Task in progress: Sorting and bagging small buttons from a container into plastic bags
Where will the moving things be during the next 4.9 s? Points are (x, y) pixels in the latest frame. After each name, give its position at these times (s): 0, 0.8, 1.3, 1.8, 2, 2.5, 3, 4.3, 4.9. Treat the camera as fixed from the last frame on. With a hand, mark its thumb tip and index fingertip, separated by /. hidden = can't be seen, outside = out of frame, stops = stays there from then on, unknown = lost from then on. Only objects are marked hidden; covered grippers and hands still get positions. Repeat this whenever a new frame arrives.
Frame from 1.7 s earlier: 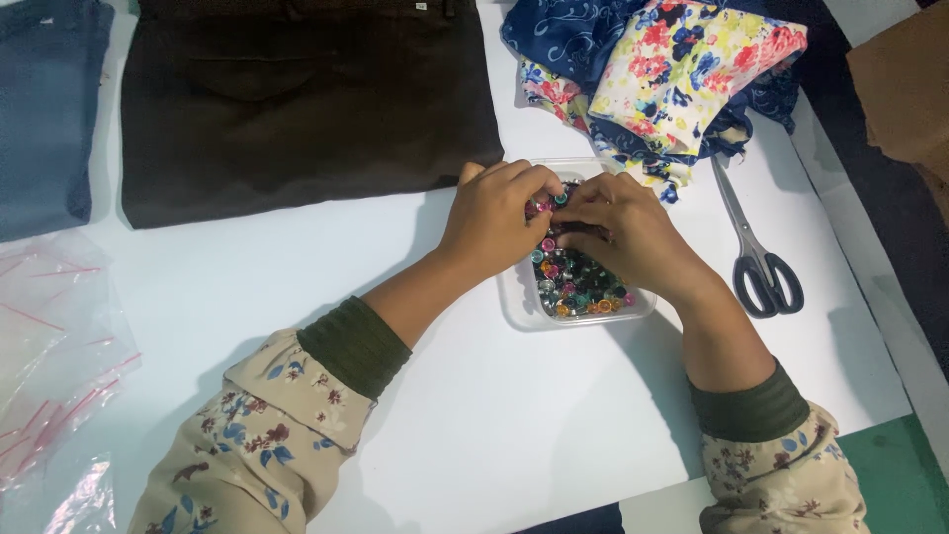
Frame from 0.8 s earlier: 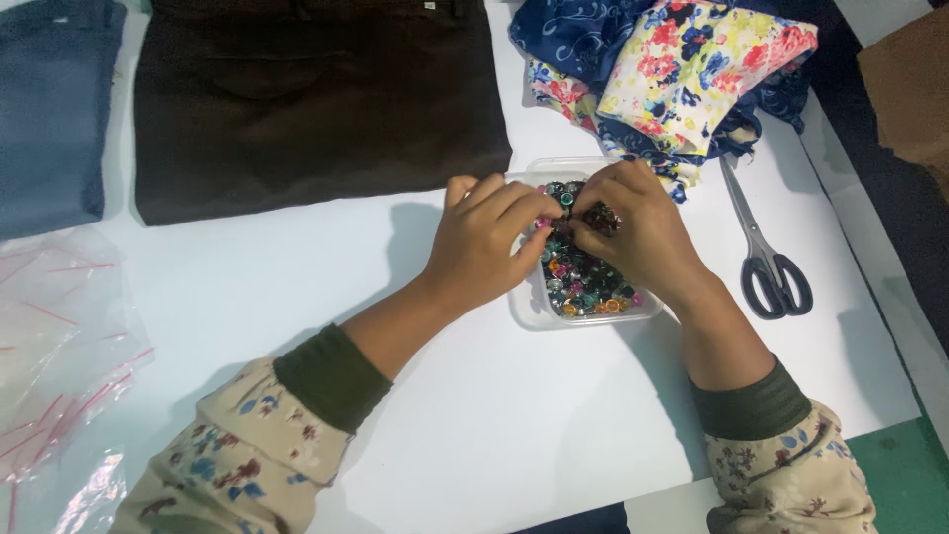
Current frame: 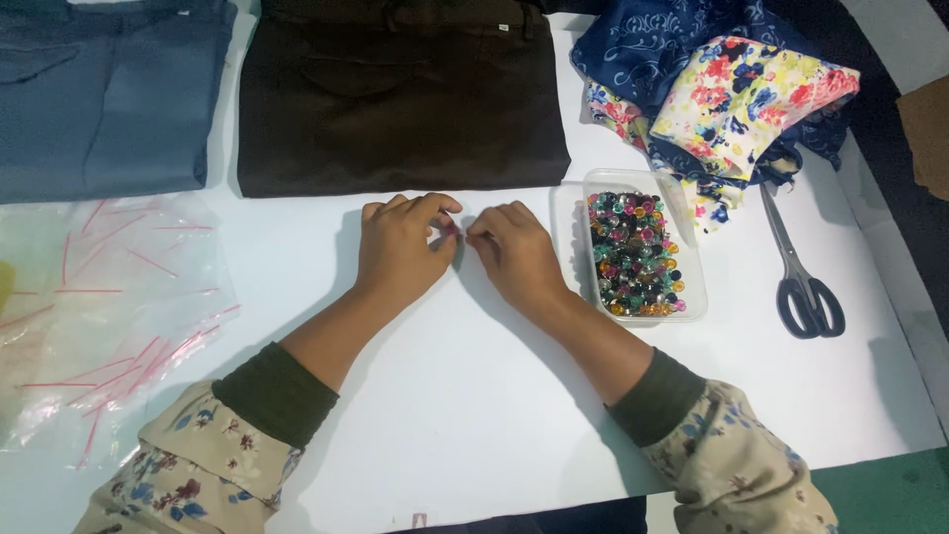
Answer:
pink button: hidden hidden hidden hidden hidden (480, 231) (435, 243) (447, 235) (447, 235)
left hand: (447, 237)/(455, 211) (470, 243)/(488, 200) (600, 222)/(614, 208) (607, 207)/(613, 209) (611, 207)/(618, 200) (487, 244)/(500, 211) (440, 255)/(441, 220) (571, 253)/(585, 246) (611, 263)/(614, 259)
right hand: (478, 235)/(476, 233) (503, 251)/(497, 259) (634, 231)/(629, 212) (629, 244)/(625, 225) (630, 236)/(630, 218) (604, 225)/(610, 224) (470, 248)/(477, 237) (662, 201)/(658, 194) (662, 236)/(660, 217)

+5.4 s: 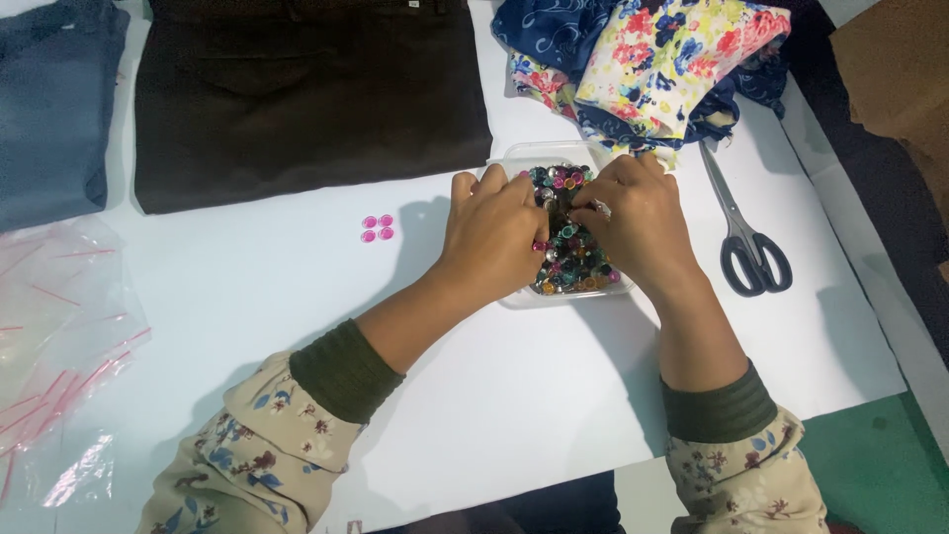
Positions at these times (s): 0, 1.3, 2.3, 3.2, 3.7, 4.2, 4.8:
pink button: (540, 245) (365, 252) (373, 249) stops
pink button: hidden hidden hidden hidden (497, 239) (355, 280) (339, 283)
pink button: hidden hidden hidden hidden (528, 224) (381, 276) (361, 278)
left hand: (535, 250)/(533, 246) (357, 271)/(352, 254) (538, 244)/(533, 251) (545, 246)/(539, 239) (502, 261)/(497, 236) (361, 285)/(353, 274) (338, 294)/(325, 276)
right hand: (582, 214)/(579, 202) (383, 258)/(374, 250) (578, 238)/(569, 228) (565, 246)/(569, 227) (519, 217)/(527, 219) (384, 284)/(379, 273) (370, 279)/(353, 268)

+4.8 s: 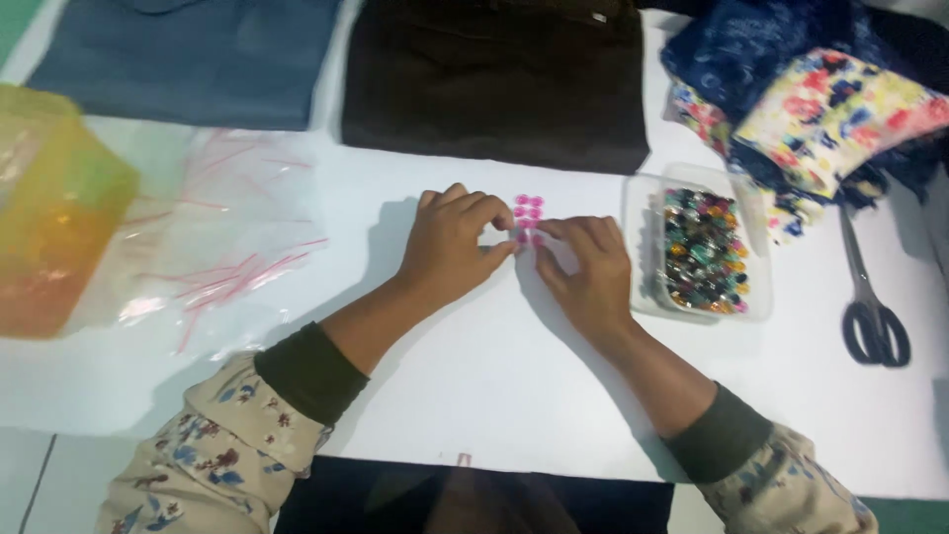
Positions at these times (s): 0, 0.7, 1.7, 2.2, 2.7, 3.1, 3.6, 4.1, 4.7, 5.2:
pink button: (522, 237) (494, 239) (494, 239) hidden hidden hidden hidden hidden (512, 234) (471, 217)
small clear zip bag: hidden (221, 230) (231, 188) (411, 210) (423, 228) (439, 247) (430, 245) (430, 243) (426, 229) (437, 227)
left hand: (507, 248)/(507, 229) (204, 226)/(188, 173) (254, 165)/(230, 131) (418, 192)/(418, 189) (424, 220)/(412, 219) (446, 227)/(427, 238) (455, 284)/(467, 215) (457, 275)/(461, 224) (462, 259)/(456, 201) (469, 258)/(457, 191)
right hand: (543, 242)/(539, 228) (260, 226)/(241, 212) (252, 158)/(245, 148) (428, 207)/(428, 181) (439, 226)/(434, 221) (441, 242)/(435, 236) (434, 260)/(446, 248) (445, 247)/(452, 240) (519, 239)/(510, 227) (472, 224)/(469, 206)

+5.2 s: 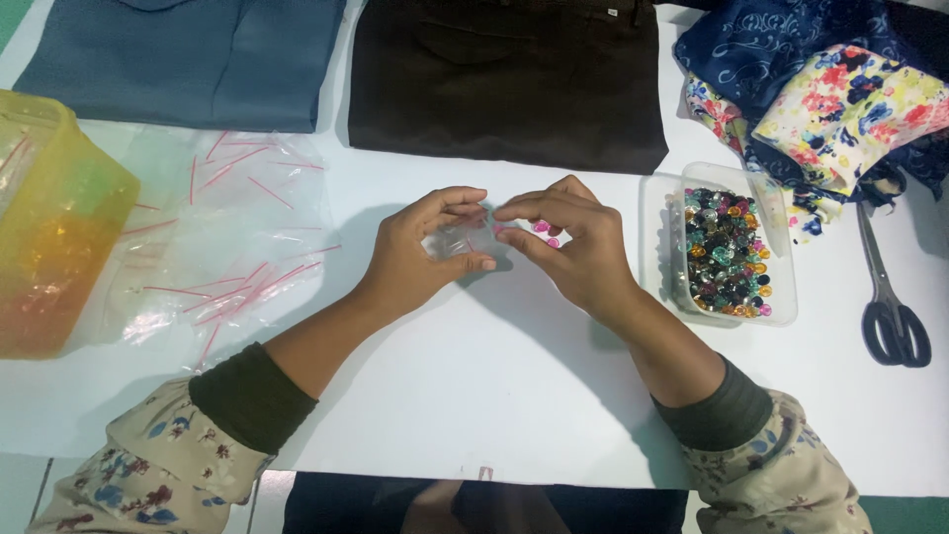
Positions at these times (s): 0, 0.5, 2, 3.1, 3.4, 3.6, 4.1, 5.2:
right hand: (499, 234)/(497, 216) (560, 242)/(549, 232) (548, 227)/(540, 214) (561, 228)/(559, 216) (557, 234)/(555, 224) (526, 227)/(528, 214) (524, 209)/(524, 197) (493, 232)/(492, 221)

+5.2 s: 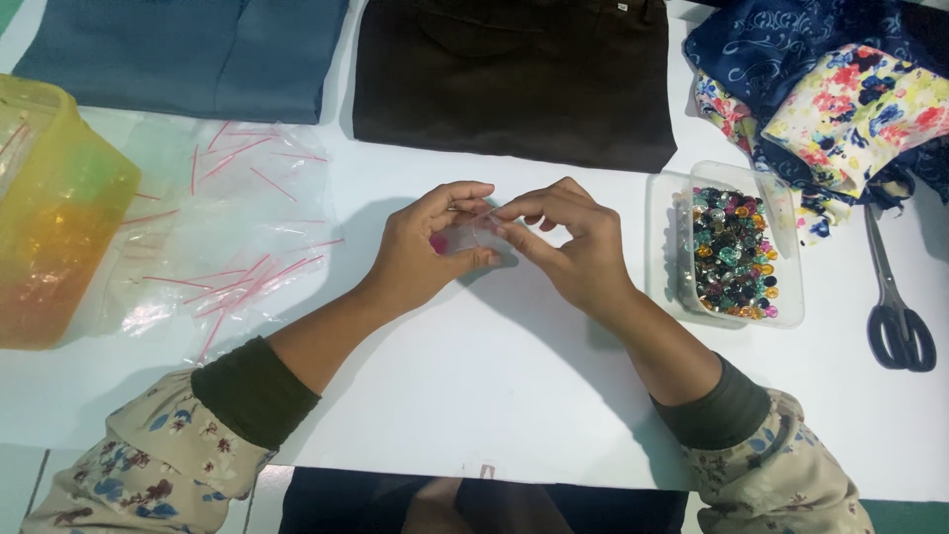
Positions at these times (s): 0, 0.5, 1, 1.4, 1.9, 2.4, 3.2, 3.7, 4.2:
pink button: hidden hidden hidden hidden (561, 196) (504, 215) hidden hidden hidden
pink button: hidden (557, 211) (536, 215) (497, 221) hidden hidden hidden hidden hidden
small clear zip bag: (464, 234) (465, 235) (464, 235) (464, 236) (464, 235) (464, 234) (460, 226) (472, 232) (498, 234)
left hand: (498, 262)/(488, 195) (499, 263)/(489, 197) (499, 263)/(488, 195) (499, 263)/(489, 196) (498, 265)/(489, 197) (499, 262)/(489, 193) (497, 248)/(472, 170) (502, 253)/(479, 174) (507, 266)/(500, 181)
right hand: (500, 227)/(500, 215) (573, 200)/(566, 190) (544, 213)/(540, 203) (500, 226)/(503, 210) (569, 201)/(568, 187) (504, 225)/(507, 205) (546, 205)/(537, 192) (515, 216)/(494, 207) (506, 227)/(508, 220)

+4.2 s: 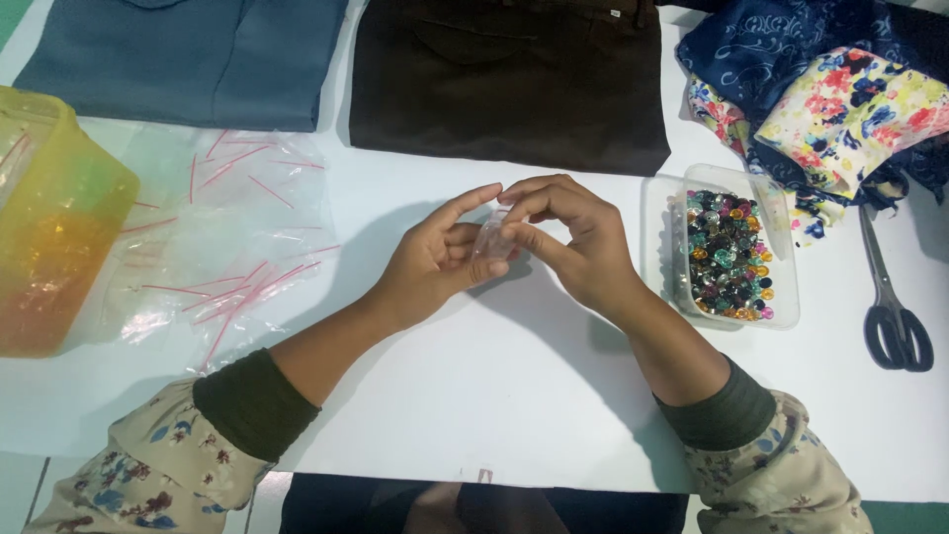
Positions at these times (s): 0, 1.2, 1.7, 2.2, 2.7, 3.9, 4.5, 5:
small clear zip bag: (495, 237) (466, 266) (355, 262) outside outside hidden hidden hidden
left hand: (504, 269)/(496, 186) (468, 231)/(472, 214) (321, 239)/(321, 224) outside outside (545, 228)/(553, 222) (707, 236)/(723, 230) (702, 234)/(719, 225)
right hand: (503, 231)/(505, 224) (493, 231)/(492, 211) (369, 233)/(366, 217) outside outside (703, 213)/(706, 202) (786, 225)/(779, 208) (741, 257)/(741, 232)

